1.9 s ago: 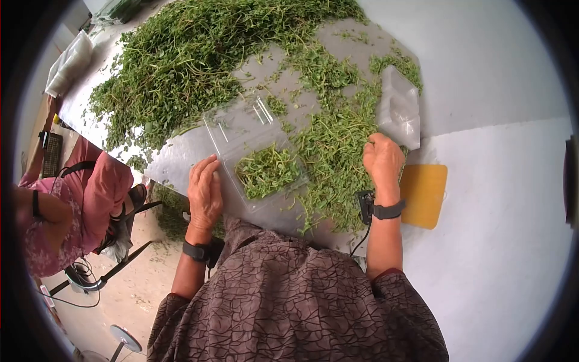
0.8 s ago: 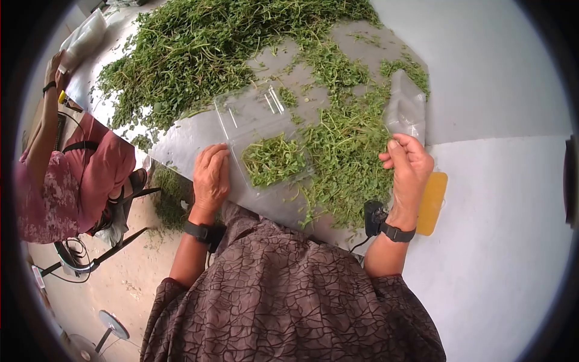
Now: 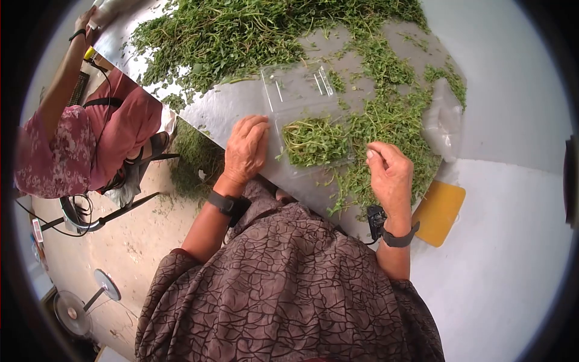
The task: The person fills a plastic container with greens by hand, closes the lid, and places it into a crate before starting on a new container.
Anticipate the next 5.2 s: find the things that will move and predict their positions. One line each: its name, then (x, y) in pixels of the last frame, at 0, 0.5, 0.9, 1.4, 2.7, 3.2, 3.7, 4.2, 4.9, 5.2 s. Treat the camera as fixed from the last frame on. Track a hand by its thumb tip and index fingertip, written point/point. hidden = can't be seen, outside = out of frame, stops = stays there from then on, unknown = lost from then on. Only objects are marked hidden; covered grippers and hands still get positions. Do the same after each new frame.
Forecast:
small wilted sprig: hidden hidden hidden hidden hidden (411, 139) (429, 173) (447, 201) (370, 253) hidden
right hand: (370, 153)/(371, 146) (361, 192)/(368, 192) (347, 198)/(352, 199) (400, 162)/(403, 158) (386, 122)/(385, 118) (414, 144)/(410, 137) (430, 173)/(429, 164) (450, 203)/(448, 197) (373, 256)/(370, 252) (339, 257)/(335, 256)

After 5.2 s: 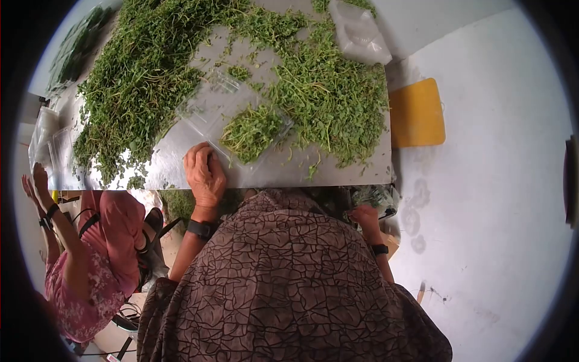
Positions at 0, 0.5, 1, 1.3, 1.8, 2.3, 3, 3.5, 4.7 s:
long green sprig: hidden hidden hidden hidden (314, 82) (314, 72) (245, 117) (246, 129) hidden
left hand: (211, 156)/(210, 150) (211, 156)/(210, 150) (209, 158)/(206, 148) (218, 160)/(209, 145) (208, 157)/(201, 146) (205, 157)/(202, 146) (205, 157)/(201, 148) (206, 159)/(201, 147) (201, 165)/(199, 151)
right hand: (353, 210)/(349, 211) (360, 186)/(360, 186) (378, 172)/(381, 175) (365, 155)/(364, 150) (331, 97)/(330, 80) (341, 81)/(340, 77) (273, 106)/(264, 95) (333, 114)/(330, 103) (340, 73)/(341, 58)

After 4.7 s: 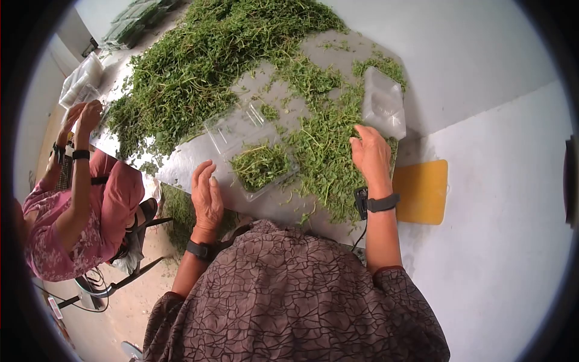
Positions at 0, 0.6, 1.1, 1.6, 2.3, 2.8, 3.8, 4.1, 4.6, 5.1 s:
small bunch of green sprigs: hidden (348, 119) (351, 120) (309, 131) (261, 161) hidden hidden hidden hidden hidden
small bunch of green sprigs: hidden hidden hidden hidden hidden (355, 141) (328, 139) (277, 158) (261, 164) (261, 164)
left hand: (213, 178)/(215, 166) (215, 177)/(218, 173) (216, 177)/(218, 173) (217, 178)/(217, 174) (216, 178)/(217, 173) (215, 178)/(216, 173) (218, 178)/(216, 173) (217, 179)/(216, 174) (217, 179)/(216, 174) (221, 195)/(223, 186)
right hand: (354, 140)/(359, 126) (349, 124)/(352, 129) (363, 121)/(365, 116) (316, 139)/(314, 131) (352, 142)/(356, 132) (366, 139)/(364, 138) (346, 128)/(343, 124) (304, 153)/(302, 137) (303, 158)/(302, 143) (291, 173)/(285, 161)

